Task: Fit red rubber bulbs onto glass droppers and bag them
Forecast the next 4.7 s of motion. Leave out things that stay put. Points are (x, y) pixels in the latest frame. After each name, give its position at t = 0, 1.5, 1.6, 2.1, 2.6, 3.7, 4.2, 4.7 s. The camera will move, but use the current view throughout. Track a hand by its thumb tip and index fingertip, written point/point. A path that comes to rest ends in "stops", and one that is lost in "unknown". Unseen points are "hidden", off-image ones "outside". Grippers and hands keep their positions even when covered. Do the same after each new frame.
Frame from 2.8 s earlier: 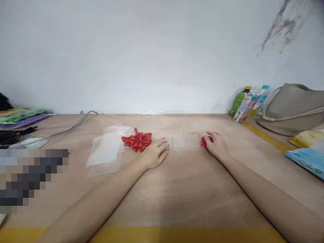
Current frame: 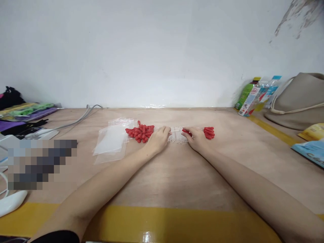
red rubber bulb: (186, 131) (181, 137) (182, 137) (182, 136) (182, 137) (182, 136) (182, 139) (180, 141)
clear glass dropper tube: (174, 132) (172, 137) (172, 137) (172, 136) (172, 137) (172, 136) (172, 140) (171, 141)
left hand: (171, 133)/(171, 133) (169, 139)/(172, 137) (169, 138)/(172, 137) (170, 139)/(172, 137) (168, 138)/(173, 138) (170, 139)/(171, 136) (170, 140)/(171, 140) (171, 141)/(172, 141)
right hand: (183, 132)/(182, 129) (180, 139)/(177, 137) (180, 139)/(177, 137) (180, 138)/(177, 137) (181, 139)/(177, 138) (180, 138)/(177, 136) (179, 142)/(178, 141) (177, 143)/(175, 143)

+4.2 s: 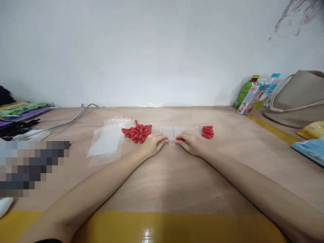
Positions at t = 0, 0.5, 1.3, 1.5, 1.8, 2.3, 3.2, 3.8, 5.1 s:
red rubber bulb: (180, 139) (178, 141) (202, 112) (197, 118) (191, 125) stops
clear glass dropper tube: (170, 140) (168, 141) (198, 124) (197, 129) (195, 133) stops
red rubber bulb: hidden hidden hidden hidden hidden (205, 127) (207, 122) (183, 128) (178, 142)
clear glass dropper tube: hidden hidden hidden hidden hidden hidden (163, 129) (169, 132) (169, 141)
left hand: (168, 140)/(169, 140) (169, 141)/(170, 141) (168, 141)/(167, 131) (168, 141)/(167, 134) (168, 141)/(168, 135) (168, 139)/(167, 136) (163, 129)/(159, 131) (166, 135)/(167, 135) (164, 143)/(171, 141)
right hand: (177, 142)/(176, 141) (175, 143)/(173, 143) (199, 116)/(199, 111) (197, 122)/(195, 118) (195, 123)/(196, 119) (207, 128)/(206, 129) (205, 127)/(206, 126) (182, 129)/(179, 128) (177, 143)/(174, 143)

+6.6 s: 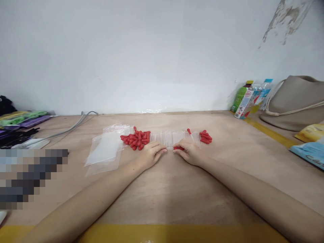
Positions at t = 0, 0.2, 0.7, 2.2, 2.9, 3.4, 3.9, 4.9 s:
red rubber bulb: (178, 148) (177, 149) (180, 142) (193, 131) stops
clear glass dropper tube: (168, 148) (167, 149) (171, 145) (197, 139) stops
red rubber bulb: hidden hidden hidden (204, 132) (201, 127) (181, 136) (183, 142) (179, 144)
clear glass dropper tube: hidden hidden hidden hidden (163, 136) (165, 132) (169, 140) (170, 144)
left hand: (166, 150)/(168, 149) (167, 151)/(168, 150) (167, 150)/(169, 147) (163, 146)/(159, 140) (164, 136)/(159, 137) (163, 134)/(161, 136) (162, 144)/(168, 140) (160, 146)/(172, 142)
right hand: (175, 150)/(174, 150) (174, 151)/(174, 151) (174, 145)/(172, 141) (201, 134)/(203, 135) (201, 126)/(201, 126) (182, 137)/(180, 135) (181, 143)/(179, 138) (178, 145)/(174, 144)

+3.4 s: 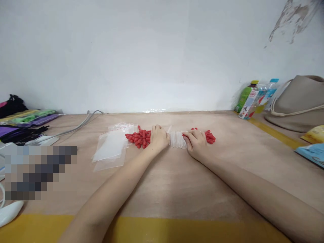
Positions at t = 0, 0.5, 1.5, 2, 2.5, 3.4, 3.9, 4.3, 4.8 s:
red rubber bulb: (185, 135) (185, 141) (182, 142) (183, 145) (183, 143) (181, 143) (201, 114) (198, 127) (200, 129)
clear glass dropper tube: (169, 131) (172, 140) (173, 142) (174, 145) (173, 144) (172, 144) (200, 125) (201, 137) (203, 138)
left hand: (167, 133)/(165, 135) (166, 142)/(171, 139) (163, 145)/(175, 141) (163, 147)/(176, 144) (169, 145)/(170, 143) (170, 146)/(173, 145) (170, 144)/(171, 139) (169, 145)/(168, 141) (167, 140)/(164, 137)
right hand: (185, 137)/(183, 134) (185, 142)/(183, 137) (181, 144)/(177, 143) (182, 147)/(177, 146) (181, 145)/(179, 144) (179, 146)/(177, 146) (198, 118)/(199, 111) (197, 128)/(199, 126) (208, 131)/(209, 133)

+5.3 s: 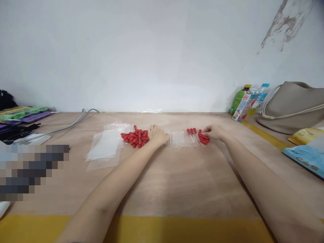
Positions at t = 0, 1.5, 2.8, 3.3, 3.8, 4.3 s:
red rubber bulb: (205, 131) (176, 147) (176, 149) (173, 151) (176, 142) (196, 120)
clear glass dropper tube: (166, 136) (167, 147) (166, 150) (165, 152) (167, 145) (196, 132)
left hand: (168, 133)/(162, 135) (163, 149)/(166, 148) (164, 151)/(166, 149) (165, 153)/(167, 152) (166, 151)/(169, 147) (167, 153)/(169, 147)
right hand: (203, 135)/(203, 135) (174, 150)/(173, 149) (175, 151)/(173, 151) (172, 154)/(170, 154) (172, 147)/(170, 141) (194, 120)/(193, 120)

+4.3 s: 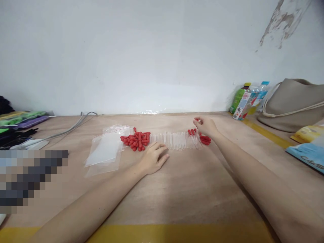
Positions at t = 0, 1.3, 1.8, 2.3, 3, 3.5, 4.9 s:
red rubber bulb: (197, 121) (191, 129) stops
red rubber bulb: hidden hidden (182, 137) (177, 147) (178, 153) (178, 153) (183, 143)
clear glass dropper tube: hidden (166, 137) (166, 144) (166, 148) (168, 153) (168, 153) (173, 148)
left hand: (168, 155)/(170, 149) (166, 136)/(161, 137) (161, 146)/(162, 147) (157, 150)/(165, 148) (156, 154)/(169, 152) (160, 153)/(168, 150) (167, 156)/(168, 149)

